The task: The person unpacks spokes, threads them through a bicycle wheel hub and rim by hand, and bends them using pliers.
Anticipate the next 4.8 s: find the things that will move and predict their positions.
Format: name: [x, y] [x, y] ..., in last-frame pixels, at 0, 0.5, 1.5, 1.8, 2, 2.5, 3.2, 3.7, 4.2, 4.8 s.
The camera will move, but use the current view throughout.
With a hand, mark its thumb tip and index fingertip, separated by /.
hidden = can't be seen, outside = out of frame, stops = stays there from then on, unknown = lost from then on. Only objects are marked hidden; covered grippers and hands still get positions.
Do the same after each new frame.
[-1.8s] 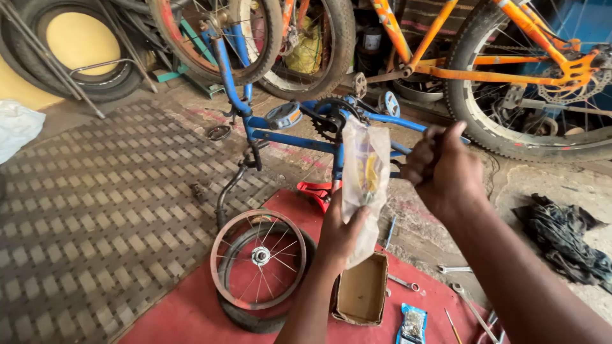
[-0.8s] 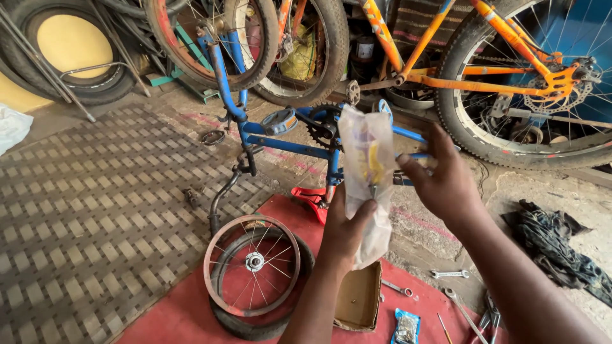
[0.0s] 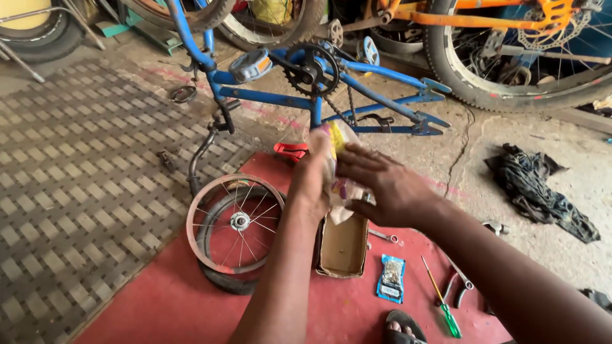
white plastic packet with yellow and pink print: [338, 167] [339, 224] [315, 231] [333, 232] [351, 243] [347, 254] [347, 254] [347, 254] [374, 232] [370, 167]
small open cardboard box with blue sides: [342, 245] [342, 245] [342, 245] [342, 245] [342, 245] [342, 245] [345, 254] [346, 252] [366, 225] [370, 168]
small blue packet of metal parts: [391, 278] [391, 278] [391, 278] [391, 278] [391, 278] [391, 278] [387, 244] [339, 253] [358, 222] [342, 159]
left hand: [325, 139]/[345, 142] [333, 210]/[329, 210] [307, 224]/[303, 217] [325, 225]/[317, 218] [345, 233]/[333, 221] [319, 235]/[312, 228] [324, 267]/[313, 261] [329, 265]/[320, 261] [265, 216]/[267, 212] [325, 137]/[324, 135]
right hand: [350, 201]/[337, 166] [394, 248]/[404, 242] [343, 266]/[344, 261] [369, 232]/[365, 227] [400, 252]/[404, 256] [402, 279]/[412, 285] [387, 249]/[393, 259] [379, 254]/[386, 249] [391, 248]/[388, 264] [403, 223]/[391, 165]

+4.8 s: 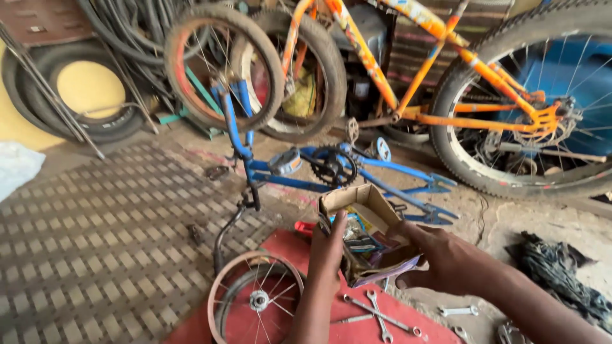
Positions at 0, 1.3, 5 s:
small open cardboard box with blue sides: [368, 235] hidden outside
left hand: [341, 214]/[340, 212] [346, 132]/[345, 114] unknown

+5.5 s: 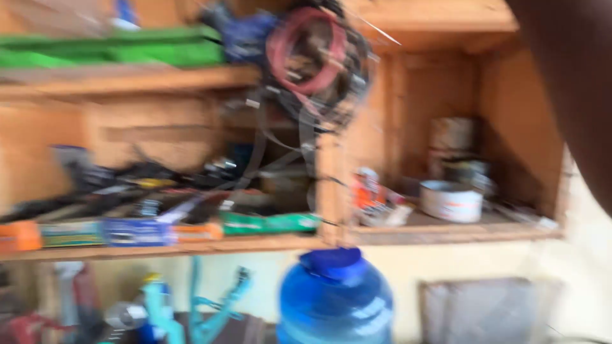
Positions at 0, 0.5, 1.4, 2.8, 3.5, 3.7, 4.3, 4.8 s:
white body filler tin: [451, 202] [451, 202] [457, 172] [563, 176] stops
orange printed plastic packet: [366, 194] [366, 194] [366, 194] [363, 184] [377, 160] [367, 180] [361, 168] [360, 158]
crumpled beige plastic bag: [387, 214] [387, 214] [387, 214] [387, 214] [387, 214] [387, 214] [384, 178] [412, 166]

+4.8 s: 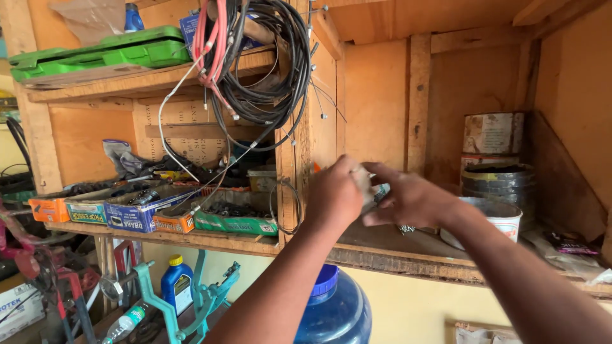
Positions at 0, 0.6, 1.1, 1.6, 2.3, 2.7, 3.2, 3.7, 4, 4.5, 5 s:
orange printed plastic packet: [318, 172] [345, 190] [341, 167] [318, 145] [350, 175] [332, 207] stops
crumpled beige plastic bag: [361, 185] [394, 170] [381, 193] [409, 222] stops
long translucent spoke packet with red print: hidden hidden [335, 213] [349, 187] [391, 153] [432, 140] [387, 210] [377, 264] [407, 287] [394, 329] [406, 324]
left hand: [356, 177]/[355, 168] [355, 236]/[352, 221] [344, 165]/[344, 164] [343, 159]/[348, 155] [347, 171]/[355, 169] [441, 204]/[414, 157] [384, 221]/[385, 222] [363, 225]/[372, 229] [393, 299]/[396, 315] [348, 244]/[376, 244] [338, 229]/[369, 226]
right hand: [370, 218]/[362, 175] [387, 169]/[396, 169] [373, 216]/[377, 199] [352, 187]/[368, 187] [406, 149]/[409, 146] [445, 120]/[448, 116] [396, 203]/[398, 201] [401, 305]/[402, 318] [422, 326]/[414, 334] outside outside

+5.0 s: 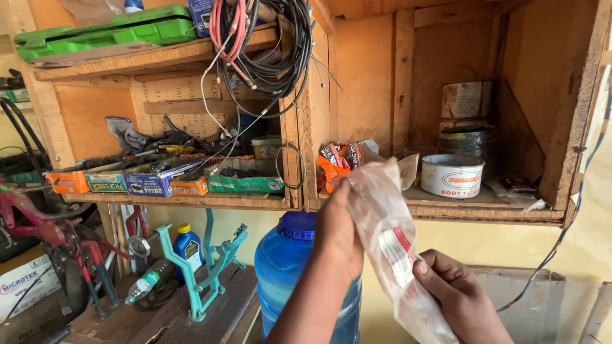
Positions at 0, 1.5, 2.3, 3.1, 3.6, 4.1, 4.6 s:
orange printed plastic packet: [340, 164] [340, 164] [346, 151] [342, 145] [341, 149] hidden hidden
crumpled beige plastic bag: [404, 169] [404, 169] [404, 169] [404, 169] [379, 158] [353, 129] [348, 127]
long translucent spoke packet with red print: [397, 250] [399, 282] [475, 122] [358, 149] [356, 168] stops
left hand: [343, 180]/[367, 179] [388, 238]/[402, 231] [353, 176]/[355, 178] [337, 156]/[333, 149] [327, 152]/[325, 153] [349, 149]/[342, 125] [359, 160]/[326, 148]
right hand: [422, 267]/[412, 278] [403, 299]/[416, 256] [551, 110]/[536, 105] [348, 172]/[353, 161] [381, 163]/[387, 157] [357, 124]/[354, 127] [404, 167]/[410, 154]

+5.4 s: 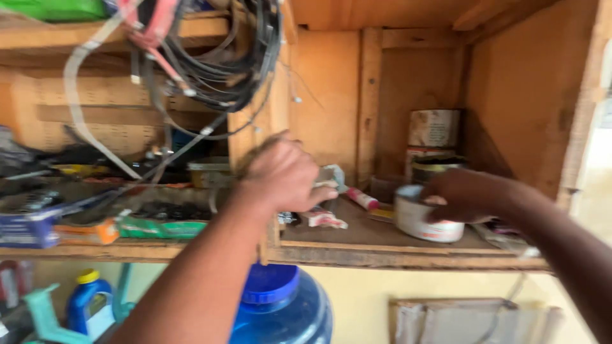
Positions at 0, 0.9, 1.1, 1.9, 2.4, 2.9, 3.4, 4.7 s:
white body filler tin: [427, 214] [375, 212] stops
crumpled beige plastic bag: [325, 183] [330, 179] [332, 180] [330, 181] [326, 181] [318, 180] [317, 180] [318, 209]
dark ribbed jar: [437, 170] [435, 187] [403, 180] [388, 175] stops
left hand: [330, 196]/[292, 178] [335, 201]/[291, 186] [335, 201]/[294, 184] [337, 204]/[296, 185] [336, 201]/[292, 184] [329, 201]/[287, 184] [329, 199]/[285, 184] [452, 259]/[458, 242]
right hand: [426, 221]/[416, 201] [438, 184]/[444, 166] [417, 179]/[420, 165] [481, 199]/[479, 188] [462, 205]/[468, 199] [450, 200]/[456, 196] [465, 201]/[467, 198] [465, 308]/[442, 312]

